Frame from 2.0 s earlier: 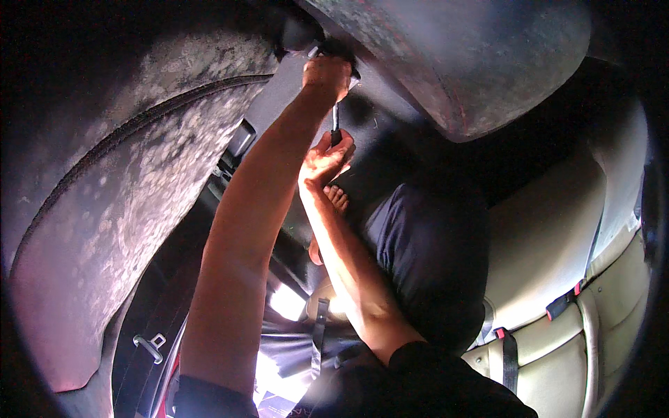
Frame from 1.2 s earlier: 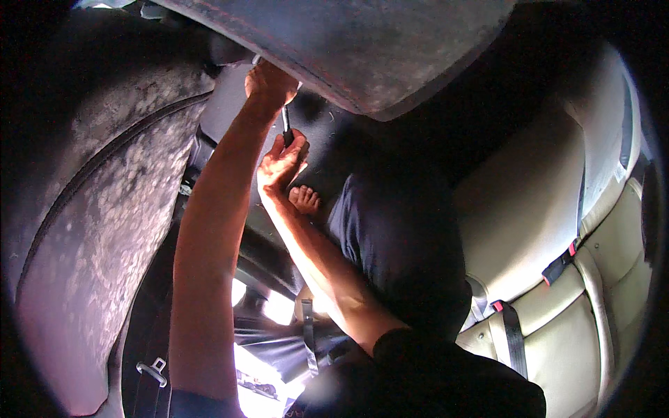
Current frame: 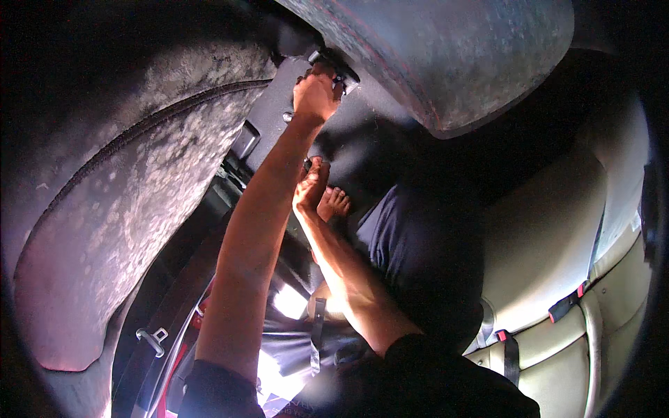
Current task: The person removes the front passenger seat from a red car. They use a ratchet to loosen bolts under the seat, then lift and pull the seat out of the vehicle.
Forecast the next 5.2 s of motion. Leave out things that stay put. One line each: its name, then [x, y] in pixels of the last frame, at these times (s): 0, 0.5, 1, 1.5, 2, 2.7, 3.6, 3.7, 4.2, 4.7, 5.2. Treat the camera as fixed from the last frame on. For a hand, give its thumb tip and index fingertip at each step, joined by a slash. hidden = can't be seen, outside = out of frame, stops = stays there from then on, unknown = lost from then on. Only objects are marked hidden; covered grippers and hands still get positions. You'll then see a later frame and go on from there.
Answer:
ratchet wrench with socket: [305, 162] [303, 109] [339, 151] [311, 109] stops
left hand: [340, 84]/[333, 70] [349, 82]/[345, 68] [352, 78]/[344, 67] [345, 82]/[338, 76] stops
right hand: [303, 167]/[311, 164] [309, 155]/[315, 154] [301, 150]/[314, 139] [398, 218]/[381, 193] [409, 177]/[408, 144] [414, 172]/[409, 135] [421, 170]/[399, 128] [420, 172]/[399, 128] [418, 175]/[404, 128] [420, 172]/[406, 126] [423, 168]/[404, 127]

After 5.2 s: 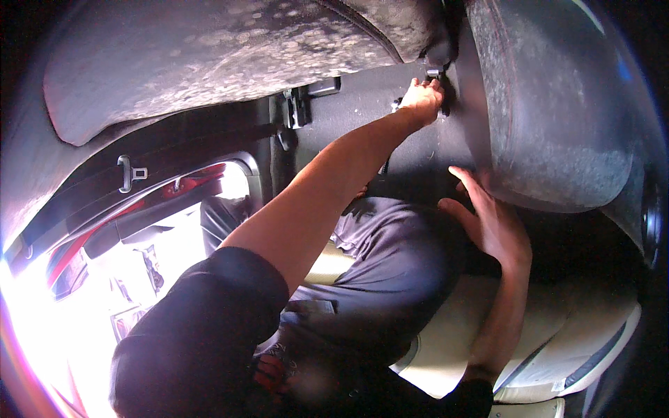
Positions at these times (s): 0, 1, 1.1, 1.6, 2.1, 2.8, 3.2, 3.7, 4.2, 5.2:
left hand: [433, 104]/[436, 95] [435, 106]/[437, 94] [433, 103]/[434, 92] [437, 103]/[437, 94] [435, 102]/[434, 92] [434, 103]/[436, 94] [436, 103]/[435, 94] [433, 105]/[435, 93] [436, 103]/[436, 92] [403, 84]/[399, 85]

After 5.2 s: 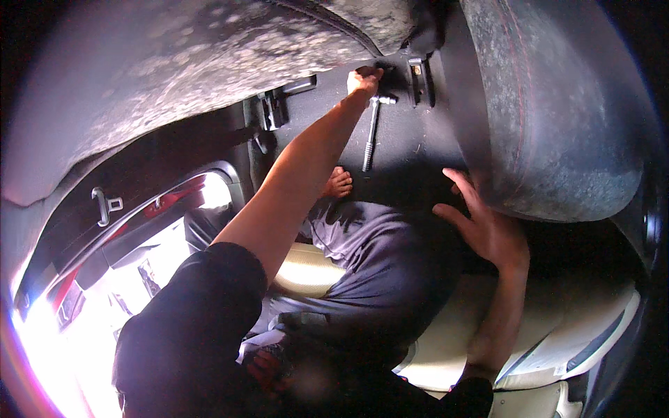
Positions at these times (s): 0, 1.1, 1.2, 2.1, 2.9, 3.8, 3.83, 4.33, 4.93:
left hand: [382, 72]/[377, 73] [266, 118]/[266, 115] stops

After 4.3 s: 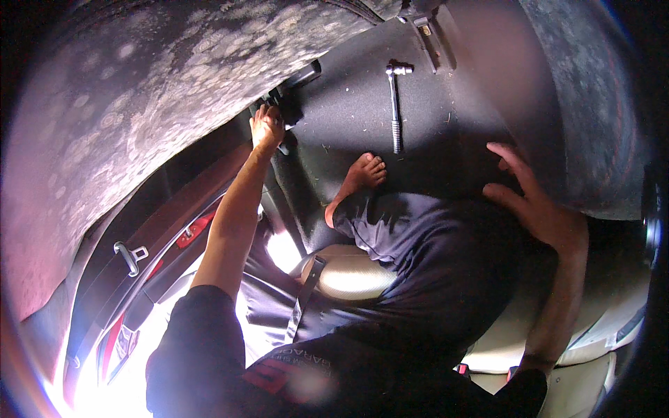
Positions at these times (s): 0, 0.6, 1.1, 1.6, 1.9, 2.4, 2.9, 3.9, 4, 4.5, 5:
right hand: [495, 191]/[498, 148] [494, 192]/[498, 147] [496, 192]/[499, 147] [495, 191]/[498, 147] [495, 190]/[498, 147] [491, 191]/[497, 146] [486, 195]/[493, 148] [478, 191]/[486, 145] [480, 188]/[490, 146] [468, 151]/[482, 119] [479, 126]/[483, 107]

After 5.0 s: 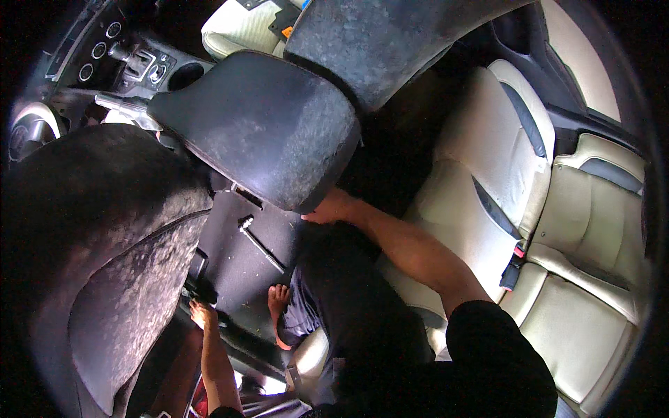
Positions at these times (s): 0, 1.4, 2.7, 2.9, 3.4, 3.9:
left hand: [203, 300]/[196, 298] [201, 296]/[197, 297] [220, 210]/[220, 213] [217, 224]/[218, 227] [244, 306]/[248, 305] [241, 355]/[240, 353]
right hand: [302, 213]/[296, 200] [334, 227]/[348, 172] [325, 224]/[347, 175] [328, 226]/[346, 170] [331, 213]/[343, 163] [253, 351]/[225, 315]

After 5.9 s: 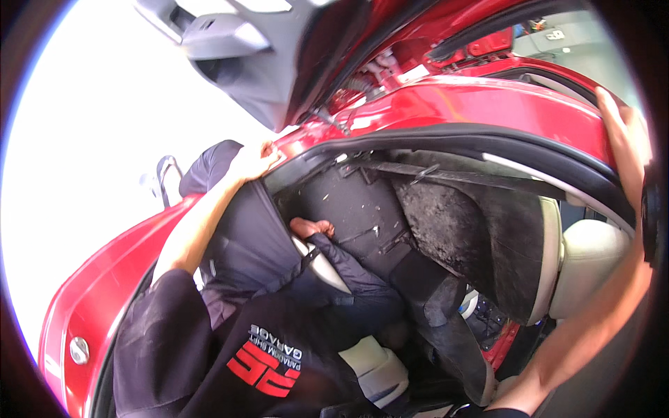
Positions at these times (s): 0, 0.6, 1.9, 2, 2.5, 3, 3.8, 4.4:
left hand: [280, 155]/[272, 154] [272, 156]/[270, 157] [203, 123]/[205, 128] [197, 131]/[196, 138] [126, 106]/[128, 116] [89, 92]/[87, 101] [90, 70]/[90, 79] unknown
right hand: [598, 100]/[607, 83] [612, 125]/[616, 134] [607, 122]/[615, 137] [600, 133]/[607, 146] [586, 113]/[599, 145] [593, 121]/[603, 146] [591, 111]/[607, 110] [195, 183]/[219, 200]

